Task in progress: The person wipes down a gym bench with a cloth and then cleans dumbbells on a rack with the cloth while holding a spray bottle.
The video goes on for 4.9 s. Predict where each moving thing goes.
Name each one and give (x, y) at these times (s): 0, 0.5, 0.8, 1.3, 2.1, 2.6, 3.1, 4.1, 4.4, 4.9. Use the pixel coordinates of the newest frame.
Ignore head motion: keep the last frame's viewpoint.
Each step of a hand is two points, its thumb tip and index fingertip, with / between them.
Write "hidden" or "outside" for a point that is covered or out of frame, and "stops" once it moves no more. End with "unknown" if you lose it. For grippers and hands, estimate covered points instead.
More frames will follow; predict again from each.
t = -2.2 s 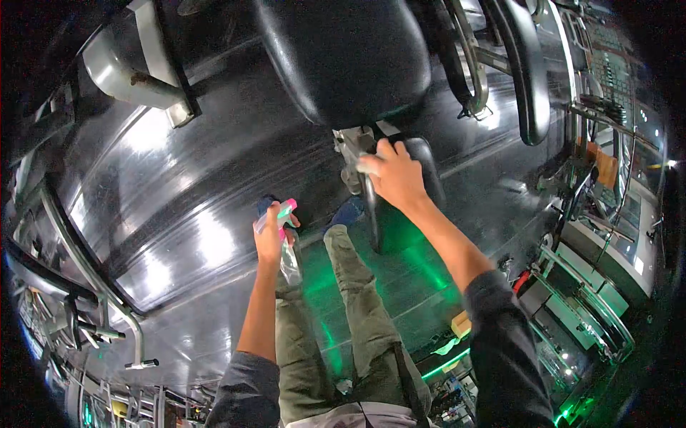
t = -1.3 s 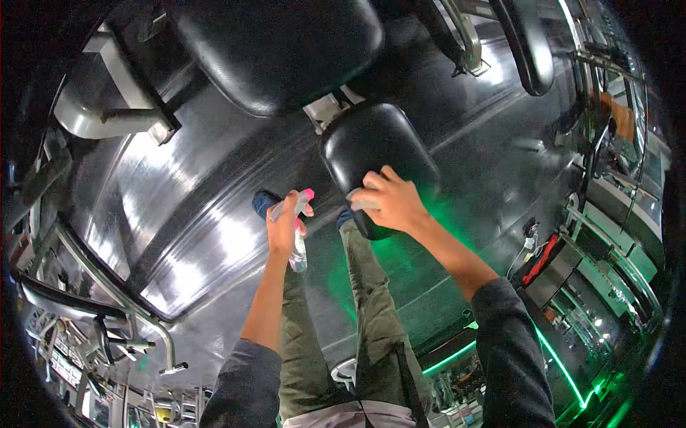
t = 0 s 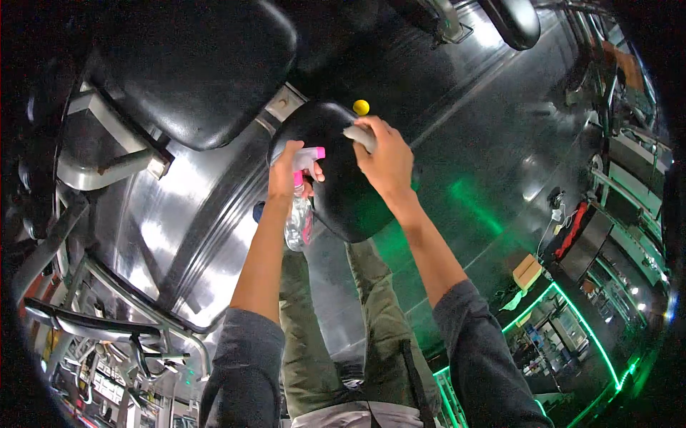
clear spray bottle with pink nozzle: (300, 200) (299, 198) (299, 199) (297, 200) (298, 202) (287, 257) (290, 284) (275, 307) (278, 306) (297, 296)
grey cleaning cloth: (359, 137) (370, 125) (381, 139) (368, 136) (396, 172) (354, 201) (335, 229) (350, 241) (318, 222) (360, 215)
left hand: (299, 140)/(316, 159) (292, 141)/(312, 163) (291, 140)/(311, 164) (288, 143)/(308, 165) (291, 138)/(312, 163) (269, 214)/(294, 219) (262, 255)/(286, 256) (248, 282)/(273, 281) (253, 282)/(278, 284) (272, 268)/(295, 268)
right hand: (360, 143)/(360, 128) (370, 127)/(372, 114) (380, 132)/(381, 122) (366, 142)/(369, 125) (400, 175)/(402, 157) (365, 205)/(353, 195) (350, 229)/(335, 227) (354, 246)/(352, 238) (333, 228)/(317, 222) (370, 220)/(355, 218)

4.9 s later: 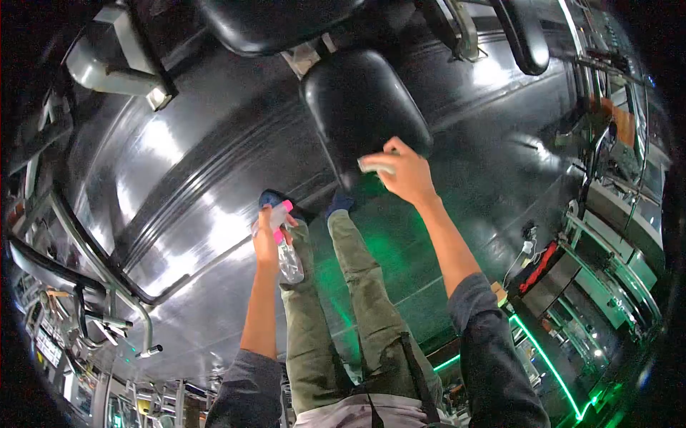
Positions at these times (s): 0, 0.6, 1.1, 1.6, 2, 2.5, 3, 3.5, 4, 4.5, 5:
clear spray bottle with pink nozzle: (284, 245) (336, 199) (350, 182) (351, 178) (350, 178) (344, 180) (345, 181) (345, 181) (348, 179) (345, 181) (273, 275)
grey cleaning cloth: (374, 166) (401, 160) (416, 166) (400, 168) (414, 173) (420, 143) (411, 174) (417, 161) (396, 190) (379, 189) (375, 225)
left hand: (265, 204)/(289, 213) (332, 151)/(345, 165) (367, 135)/(370, 155) (360, 132)/(362, 153) (358, 134)/(357, 153) (350, 134)/(348, 151) (350, 136)/(346, 151) (349, 136)/(343, 149) (356, 137)/(352, 153) (361, 137)/(364, 156) (219, 215)/(279, 210)
right hand: (382, 173)/(369, 167) (402, 165)/(396, 151) (416, 175)/(418, 156) (400, 180)/(401, 159) (414, 177)/(422, 165) (424, 130)/(423, 128) (425, 166)/(415, 164) (429, 150)/(424, 148) (409, 174)/(402, 170) (386, 181)/(393, 176) (397, 206)/(394, 188)

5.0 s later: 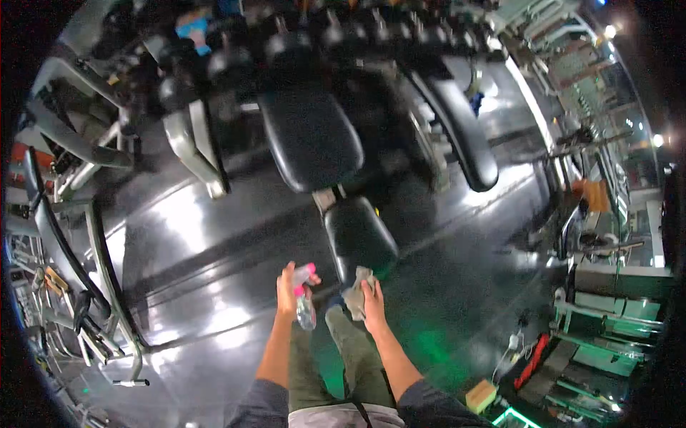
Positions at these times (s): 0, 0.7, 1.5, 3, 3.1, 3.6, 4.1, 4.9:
clear spray bottle with pink nozzle: (303, 299) (188, 311) (246, 71) outside outside outside outside outside
grey cleaning cloth: (357, 293) (297, 233) (374, 37) outside outside outside outside outside
left hand: (288, 263)/(311, 271) (177, 273)/(189, 280) (272, 36)/(270, 52) outside outside outside stops
right hand: (368, 280)/(369, 275) (301, 236)/(312, 207) (386, 30)/(383, 31) outside outside outside outside outside

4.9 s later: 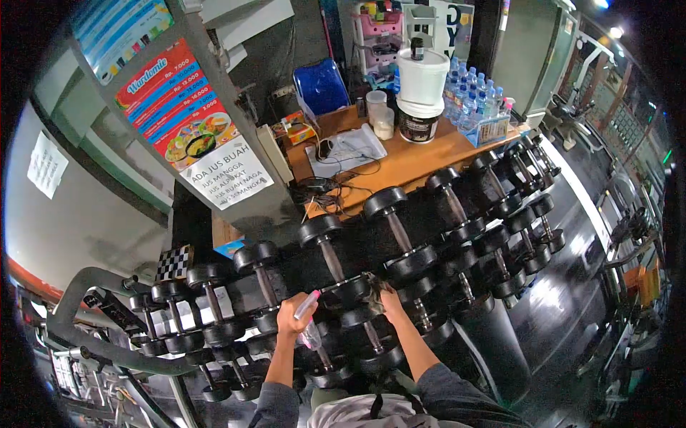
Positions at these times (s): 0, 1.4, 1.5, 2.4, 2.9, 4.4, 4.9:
clear spray bottle with pink nozzle: (308, 323) (286, 331) (285, 332) (281, 334) (291, 333) (297, 332) (297, 332)
grey cleaning cloth: (373, 292) (317, 299) (314, 299) (329, 298) (386, 309) (341, 314) (352, 310)
left hand: (316, 304)/(311, 305) (275, 307)/(285, 308) (271, 307)/(284, 308) (271, 308)/(279, 310) (278, 307)/(284, 307) (293, 313)/(291, 310) (292, 314)/(290, 311)
right hand: (375, 287)/(372, 282) (318, 304)/(313, 294) (315, 302)/(314, 292) (317, 300)/(320, 290) (387, 301)/(394, 294) (350, 305)/(356, 302) (356, 303)/(364, 301)

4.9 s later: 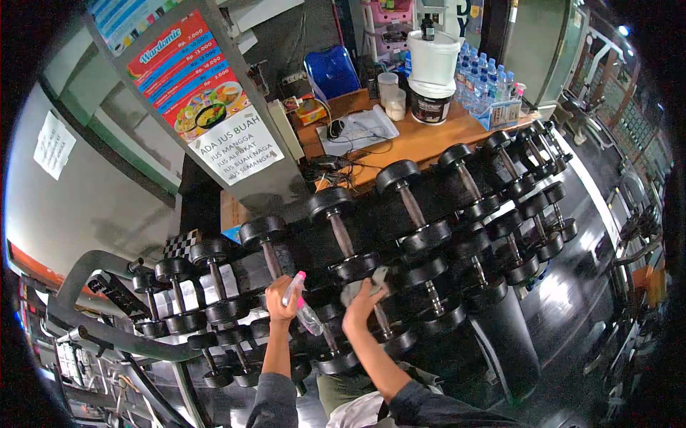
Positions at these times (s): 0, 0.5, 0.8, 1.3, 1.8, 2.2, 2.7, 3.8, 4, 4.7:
clear spray bottle with pink nozzle: (303, 308) (303, 308) (302, 308) (312, 297) (313, 287) (313, 281) (314, 280) (312, 282) stops
grey cleaning cloth: (362, 287) (359, 289) (379, 275) (377, 257) (363, 246) (365, 247) (366, 247) (338, 258) (332, 261) (367, 249)
left hand: (299, 287)/(297, 285) (299, 287)/(296, 285) (301, 284)/(298, 283) (312, 267)/(312, 274) (314, 266)/(308, 276) (315, 266)/(308, 274) (316, 268)/(309, 275) (314, 273)/(307, 274) (313, 272)/(307, 274) (313, 264)/(308, 274)
right hand: (367, 280)/(375, 278) (367, 276)/(365, 271) (384, 271)/(389, 266) (370, 255)/(374, 241) (369, 249)/(361, 245) (365, 252)/(365, 247) (365, 251)/(365, 247) (330, 263)/(334, 262) (339, 255)/(340, 252) (358, 251)/(358, 245)

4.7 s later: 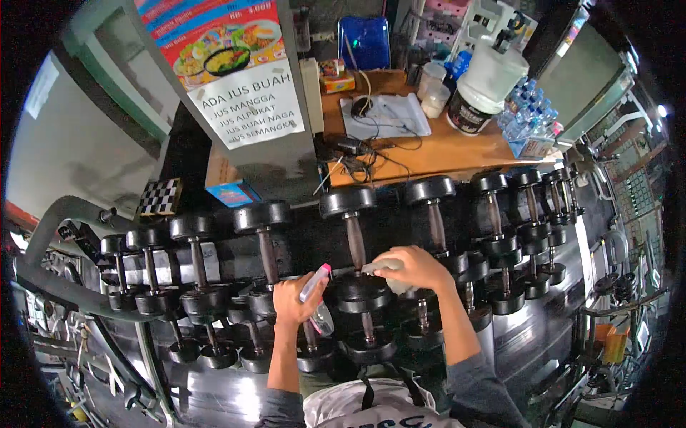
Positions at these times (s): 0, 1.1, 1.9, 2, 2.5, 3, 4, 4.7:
clear spray bottle with pink nozzle: (318, 303) (320, 291) (320, 283) (321, 283) (324, 284) (321, 286) (320, 295) (356, 294)
grey cleaning cloth: (388, 272) (355, 226) (358, 264) (360, 244) (376, 256) (343, 247) (397, 284) (447, 304)
left hand: (325, 279)/(315, 287) (326, 262)/(318, 271) (328, 261)/(318, 270) (329, 261)/(317, 272) (329, 263)/(317, 274) (330, 264)/(318, 272) (330, 267)/(325, 265) (368, 258)/(355, 270)
right hand: (379, 274)/(378, 263) (360, 231)/(353, 218) (369, 267)/(360, 266) (371, 247)/(361, 244) (376, 260)/(373, 251) (353, 247)/(352, 242) (393, 278)/(389, 262) (452, 294)/(442, 283)

